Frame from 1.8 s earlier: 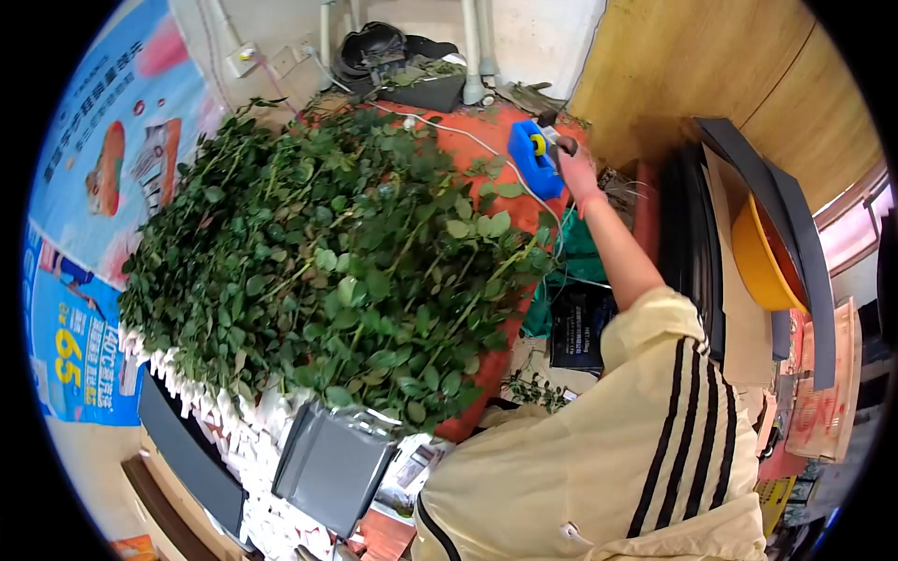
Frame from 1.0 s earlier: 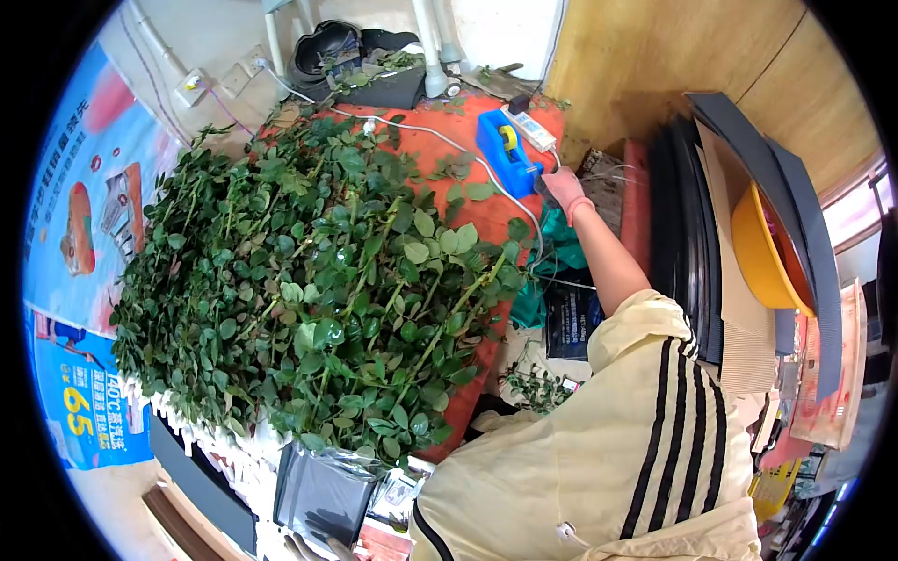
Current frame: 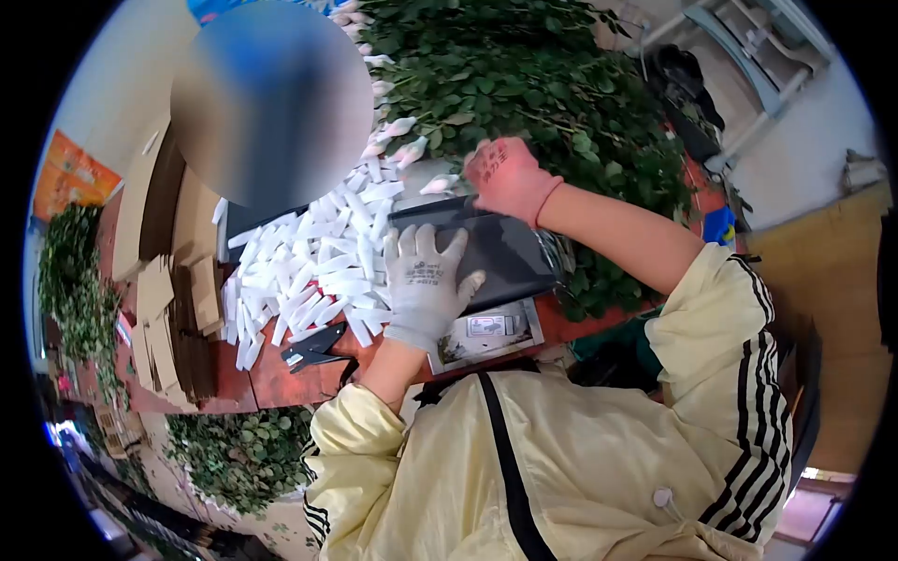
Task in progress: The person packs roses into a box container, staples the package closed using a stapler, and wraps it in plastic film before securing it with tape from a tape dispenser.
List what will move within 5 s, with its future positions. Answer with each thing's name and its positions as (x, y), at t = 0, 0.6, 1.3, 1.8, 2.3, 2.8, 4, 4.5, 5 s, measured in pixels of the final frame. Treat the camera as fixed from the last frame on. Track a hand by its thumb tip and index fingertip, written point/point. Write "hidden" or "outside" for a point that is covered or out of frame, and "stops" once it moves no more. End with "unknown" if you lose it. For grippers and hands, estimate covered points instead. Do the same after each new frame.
black-handled scissors: (713, 240) (738, 264) (724, 320) (728, 337) (710, 302) (589, 307) (579, 319) (614, 306) (647, 254)
dark gray rose package in plastic film: (470, 252) (470, 252) (470, 252) (470, 252) (470, 252) (470, 256) (466, 255) (501, 248) (534, 263)
left hand: (476, 275)/(460, 234) (659, 239)/(642, 204) (732, 256)/(719, 262) (738, 283)/(729, 288) (785, 172)/(759, 161) (514, 170)/(503, 181) (398, 278)/(376, 241) (465, 276)/(442, 248) (557, 218)/(549, 198)
right hand: (485, 203)/(488, 180) (743, 256)/(739, 258) (722, 325)/(724, 322) (722, 341)/(729, 335) (707, 319)/(713, 293) (585, 310)/(580, 302) (578, 325)/(569, 321) (611, 314)/(596, 315) (640, 256)/(627, 263)

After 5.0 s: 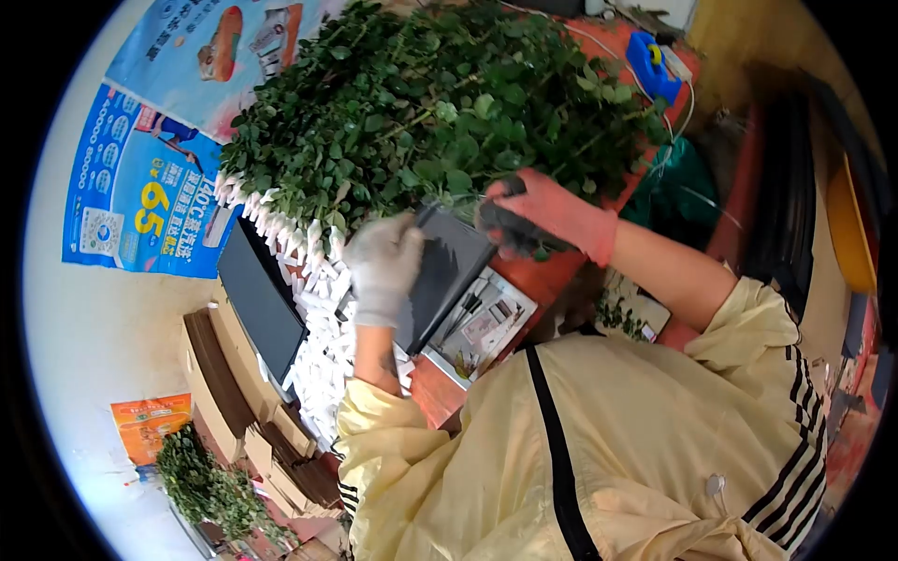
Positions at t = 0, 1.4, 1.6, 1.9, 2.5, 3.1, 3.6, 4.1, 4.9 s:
black-handled scissors: (502, 198) (343, 104) (453, 170) (548, 268) hidden hidden (740, 94) (713, 362) (687, 387)
blue tape dispenser: (652, 67) (652, 67) (652, 67) (652, 67) (652, 67) (655, 66) (704, 79) (689, 311) (696, 340)
dark gray rose package in plastic film: (441, 273) hidden (409, 278) (416, 276) (423, 275) (434, 255) (442, 251) (444, 267) (444, 267)
right hand: (492, 209)/(488, 224) (326, 110)/(352, 126) (436, 166)/(456, 193) (538, 272)/(538, 286) (517, 266)/(516, 273) (667, 70)/(689, 64) (722, 96)/(741, 86) (684, 363)/(722, 335) (664, 378)/(700, 375)

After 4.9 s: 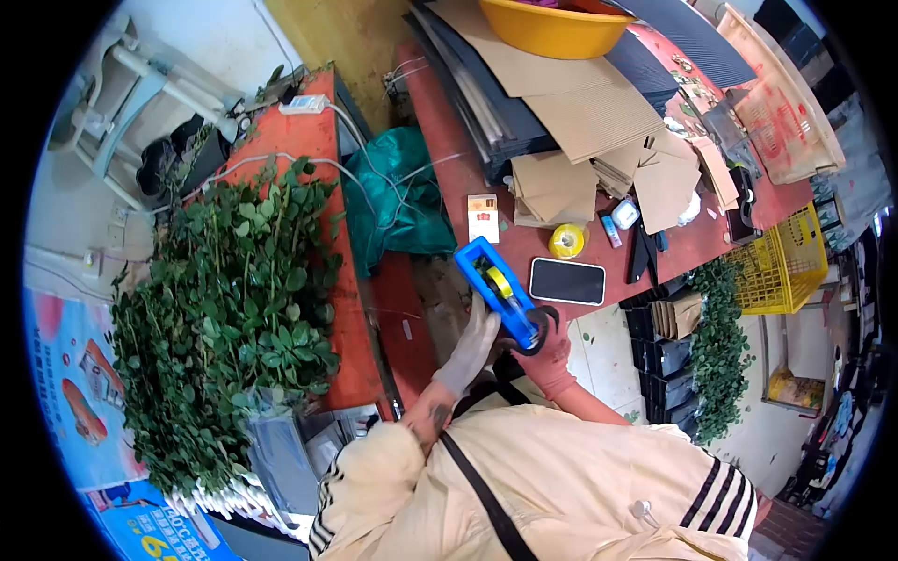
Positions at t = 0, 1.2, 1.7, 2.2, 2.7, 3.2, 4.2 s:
black-handled scissors: (537, 328) (666, 331) (665, 309) (662, 287) (660, 265) (590, 298) (531, 264)
blue tape dispenser: (500, 292) (566, 264) (566, 264) (566, 264) (566, 264) (554, 272) (479, 226)
smartphone with white case: (567, 282) (567, 282) (690, 293) (687, 160) (662, 154) stops
white and red cigarette pack: (483, 219) (475, 203) (466, 199) (562, 90) stops
left hand: (492, 318)/(482, 294) (479, 222)/(461, 189) (477, 227)/(453, 188) (526, 144)/(502, 117) (511, 298)/(514, 290) (523, 293)/(505, 269) (466, 267)/(493, 261)
right hand: (511, 345)/(535, 310) (652, 317)/(673, 306) (695, 312)/(686, 309) (692, 181)/(682, 178) (657, 255)/(650, 248) (559, 326)/(591, 276) (520, 275)/(524, 272)

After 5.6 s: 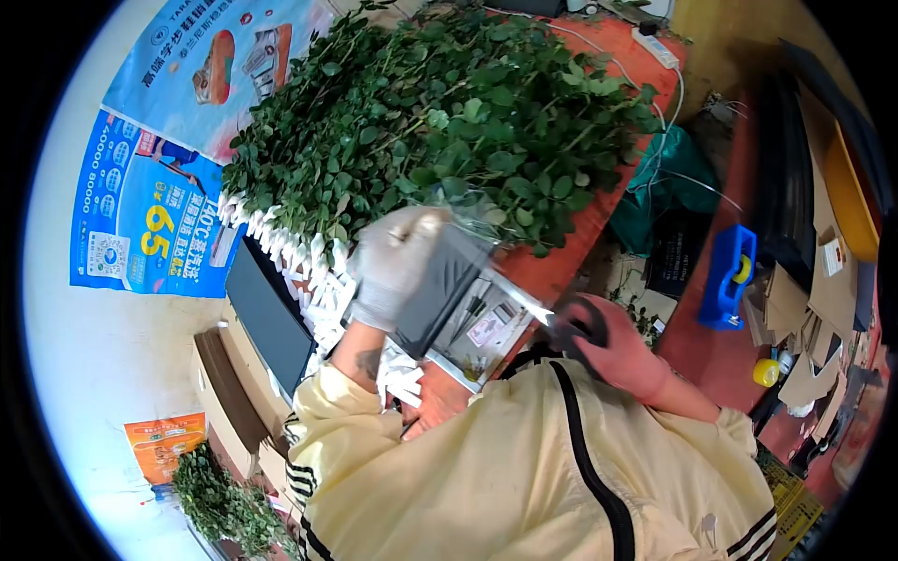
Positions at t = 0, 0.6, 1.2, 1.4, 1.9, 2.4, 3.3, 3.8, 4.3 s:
black-handled scissors: (568, 321) (496, 248) (497, 250) (500, 247) (498, 244) (496, 235) (527, 268) (518, 266) (518, 252)
dark gray rose package in plastic film: (435, 290) (434, 290) (432, 293) (438, 292) (421, 284) (417, 279) (415, 285) stops
left hand: (444, 217)/(447, 216) (416, 195)/(421, 203) (425, 204)/(431, 212) (429, 207)/(432, 213) (392, 334)/(366, 321) (427, 322)/(387, 309) (478, 257)/(469, 263) stops
right hand: (578, 339)/(575, 315) (489, 257)/(490, 251) (493, 257)/(493, 250) (495, 254)/(491, 251) (494, 251)/(489, 254) (491, 241)/(491, 247) (522, 277)/(525, 273) (511, 273)/(512, 265) (510, 261)/(514, 242)

